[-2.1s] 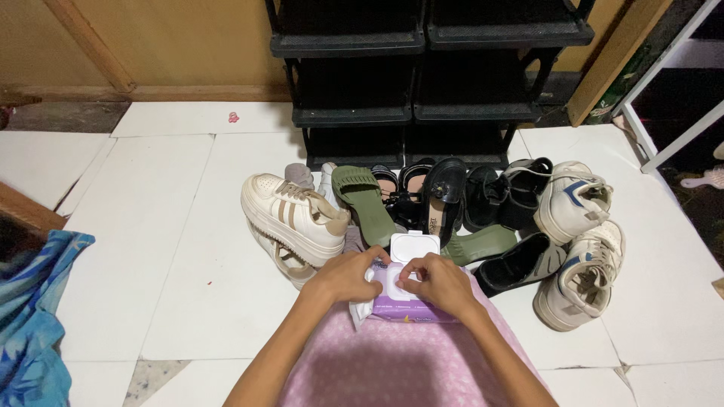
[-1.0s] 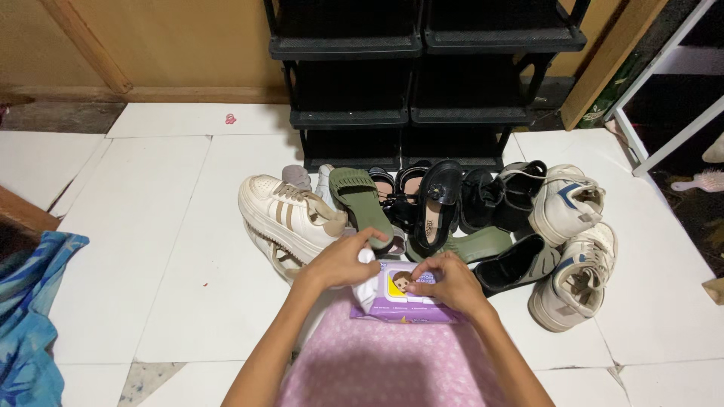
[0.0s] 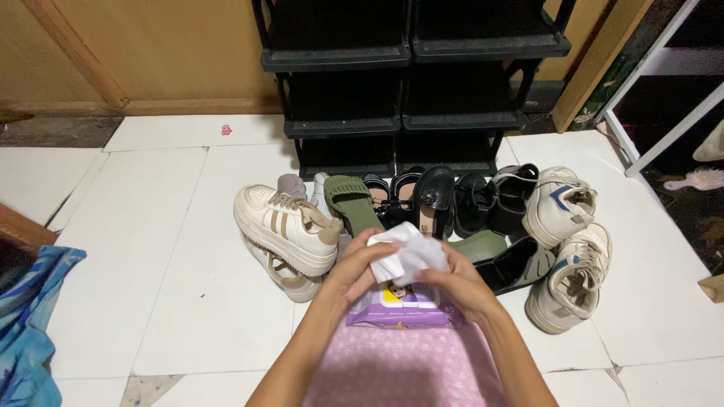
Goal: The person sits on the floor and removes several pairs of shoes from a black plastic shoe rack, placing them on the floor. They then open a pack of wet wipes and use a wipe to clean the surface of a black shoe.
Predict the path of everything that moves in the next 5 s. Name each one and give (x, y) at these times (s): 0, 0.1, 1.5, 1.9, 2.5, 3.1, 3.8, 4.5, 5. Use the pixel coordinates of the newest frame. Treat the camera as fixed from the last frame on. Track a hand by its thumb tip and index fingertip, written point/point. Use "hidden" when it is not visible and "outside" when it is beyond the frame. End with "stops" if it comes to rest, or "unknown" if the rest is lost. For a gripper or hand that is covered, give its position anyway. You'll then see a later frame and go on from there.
white wet wipe: (412, 253) (410, 254) (476, 257) (503, 250) (484, 259) (496, 266) (520, 305) (501, 286) (482, 269)
white wet wipe: (390, 262) (387, 264) (394, 293) (409, 303) (405, 297) (412, 299) stops
white sneaker with blue accents: (570, 280) (570, 280) (570, 280) (570, 280) (570, 280) (570, 280) (588, 257) (570, 242) (547, 231)
left hand: (392, 245)/(388, 230) (386, 245)/(382, 231) (408, 268)/(400, 269) (420, 284)/(418, 286) (418, 273)/(411, 265) (428, 249)/(425, 239) (492, 255)/(489, 246) (477, 246)/(474, 238) (463, 234)/(460, 228)
right hand: (417, 276)/(421, 238) (429, 278)/(421, 254) (513, 240)/(489, 238) (545, 237)/(516, 223) (523, 226)/(501, 226) (526, 245)/(550, 241) (533, 297)/(553, 279) (510, 264)/(521, 249) (482, 253)/(483, 245)

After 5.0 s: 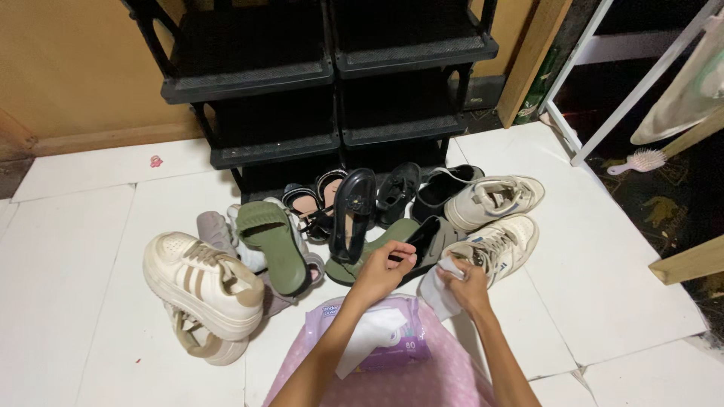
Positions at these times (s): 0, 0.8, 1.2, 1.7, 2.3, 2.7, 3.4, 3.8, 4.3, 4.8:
white wet wipe: (441, 288) (452, 303) (468, 294) (449, 277) (446, 236) (424, 233) (418, 243) (422, 251) (400, 252) (393, 280)
glossy black loafer: (352, 215) (346, 215) (351, 219) (372, 239) (373, 287) (360, 289) (363, 292) (365, 302) (343, 295) (318, 321)
white sneaker with blue accents: (494, 251) (488, 260) (485, 272) stops
left hand: (413, 259)/(410, 251) (356, 242)/(329, 225) (353, 237)/(329, 227) (362, 236)/(359, 237) (370, 278)/(371, 243) (355, 279)/(362, 244) (370, 301)/(367, 250) (348, 272)/(342, 259) (362, 256)/(368, 247) (335, 258)/(374, 242)
right hand: (440, 272)/(441, 262) (433, 281)/(449, 286) (466, 257)/(458, 273) (467, 252)/(454, 249) (417, 267)/(415, 239) (410, 253)/(420, 232) (413, 253)/(424, 229) (420, 252)/(429, 237) (427, 250)/(428, 234) (412, 269)/(414, 245)

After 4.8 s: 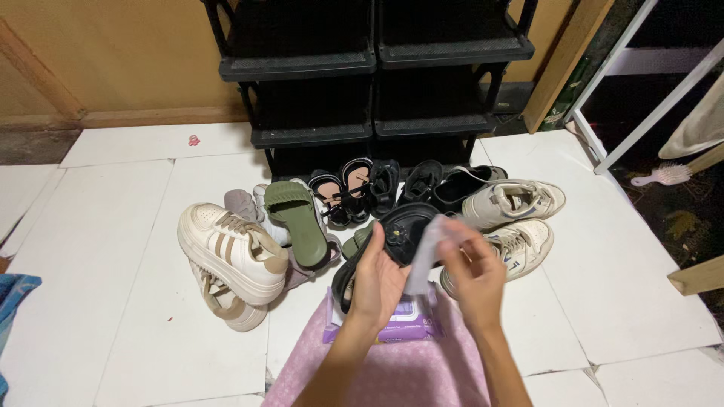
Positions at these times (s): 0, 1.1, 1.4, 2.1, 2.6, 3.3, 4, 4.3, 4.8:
white wet wipe: (425, 253) (422, 255) (425, 257) (415, 241) (422, 244) (415, 236) (409, 235) (409, 242) (410, 246)
glossy black loafer: (386, 254) (373, 254) (374, 255) (359, 253) (371, 248) (360, 247) (356, 248) (357, 250) (361, 254)
left hand: (375, 227)/(410, 217) (382, 238)/(405, 228) (380, 238)/(406, 229) (369, 232)/(401, 232) (372, 226)/(405, 226) (392, 232)/(396, 259) (384, 233)/(402, 249) (386, 233)/(396, 257) (380, 234)/(406, 229)
right hand: (444, 243)/(447, 222) (427, 263)/(427, 241) (433, 258)/(430, 237) (409, 270)/(402, 247) (423, 246)/(443, 226) (416, 242)/(411, 223) (412, 239)/(415, 225) (417, 237)/(424, 225) (426, 237)/(431, 228)

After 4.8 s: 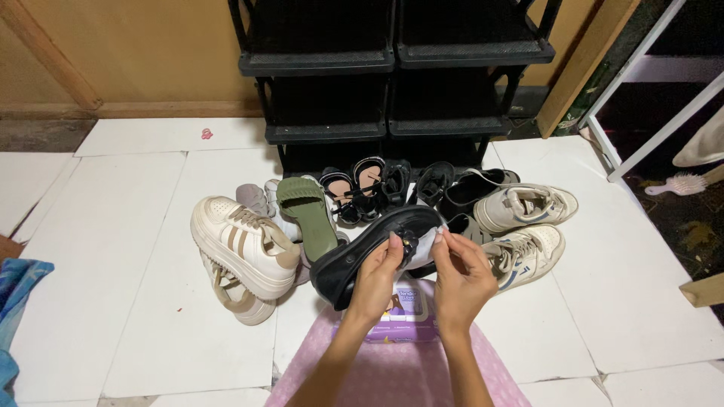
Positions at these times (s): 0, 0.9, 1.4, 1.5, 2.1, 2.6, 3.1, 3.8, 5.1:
white wet wipe: (424, 248) (431, 242) (448, 261) (449, 260) (449, 237) (417, 231) (429, 236) (426, 234) (426, 248)
glossy black loafer: (374, 254) (368, 239) (379, 250) (378, 249) (378, 250) (371, 252) (373, 254) (378, 259) (376, 266)
left hand: (395, 235)/(420, 231) (366, 220)/(394, 210) (395, 238)/(408, 259) (392, 237)/(407, 257) (371, 225)/(402, 220) (378, 228)/(404, 236) (382, 232)/(408, 237) (384, 223)/(407, 224) (394, 238)/(419, 246)
right hand: (441, 240)/(446, 231) (456, 253)/(446, 230) (494, 237)/(464, 224) (487, 236)/(465, 226) (459, 245)/(451, 227) (412, 266)/(406, 236) (420, 278)/(416, 247) (410, 288)/(405, 250) (421, 267)/(423, 252)

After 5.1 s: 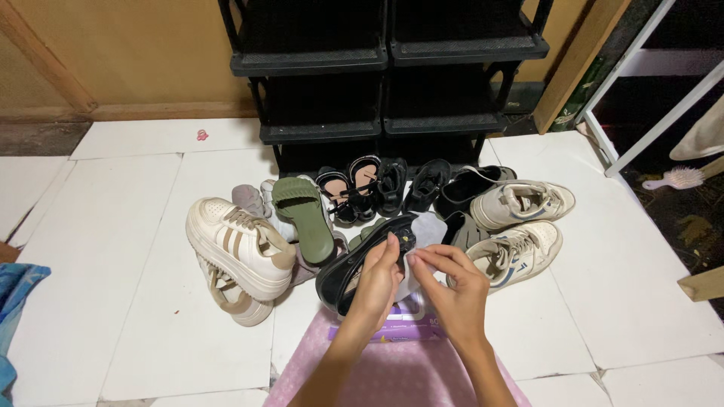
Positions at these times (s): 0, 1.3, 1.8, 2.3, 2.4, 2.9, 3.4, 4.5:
white wet wipe: (421, 245) (424, 250) (415, 271) (415, 274) (416, 274) (412, 280) (412, 274) (402, 269)
left hand: (389, 235)/(414, 243) (388, 240)/(408, 241) (396, 236)/(413, 248) (388, 239)/(413, 251) (383, 238)/(410, 248) (386, 238)/(422, 249) (369, 237)/(398, 249) (373, 236)/(412, 238)
right hand: (416, 264)/(418, 250) (418, 265)/(418, 255) (416, 256)/(425, 248) (421, 269)/(422, 260) (420, 269)/(421, 260) (410, 256)/(422, 257) (404, 281)/(413, 261) (402, 257)/(415, 254)

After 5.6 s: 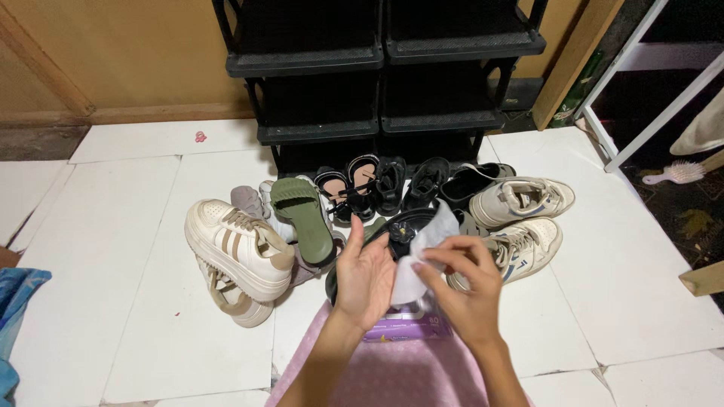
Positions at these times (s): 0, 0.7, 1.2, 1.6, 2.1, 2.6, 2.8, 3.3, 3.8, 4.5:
white wet wipe: (422, 252) (431, 262) (425, 245) (424, 247) (417, 251) (431, 265) (451, 269) (423, 255) (436, 262) (420, 257)
glossy black loafer: (385, 256) (386, 255) (384, 253) (381, 255) (378, 258) (384, 258) (388, 258) (379, 263) (381, 263) (369, 269)
left hand: (352, 220)/(416, 221) (350, 212)/(423, 217) (350, 212)/(419, 212) (348, 214)/(416, 213) (351, 223)/(407, 223) (352, 225)/(415, 224) (351, 221)/(418, 218) (352, 225)/(420, 226) (401, 248)/(428, 247) (397, 252)/(419, 257)
right hand: (420, 270)/(426, 256) (438, 272)/(435, 251) (416, 277)/(425, 262) (416, 274)/(416, 262) (407, 278)/(407, 267) (451, 265)/(450, 258) (470, 257)/(465, 250) (412, 277)/(415, 261) (444, 256)/(444, 242) (426, 267)/(423, 248)

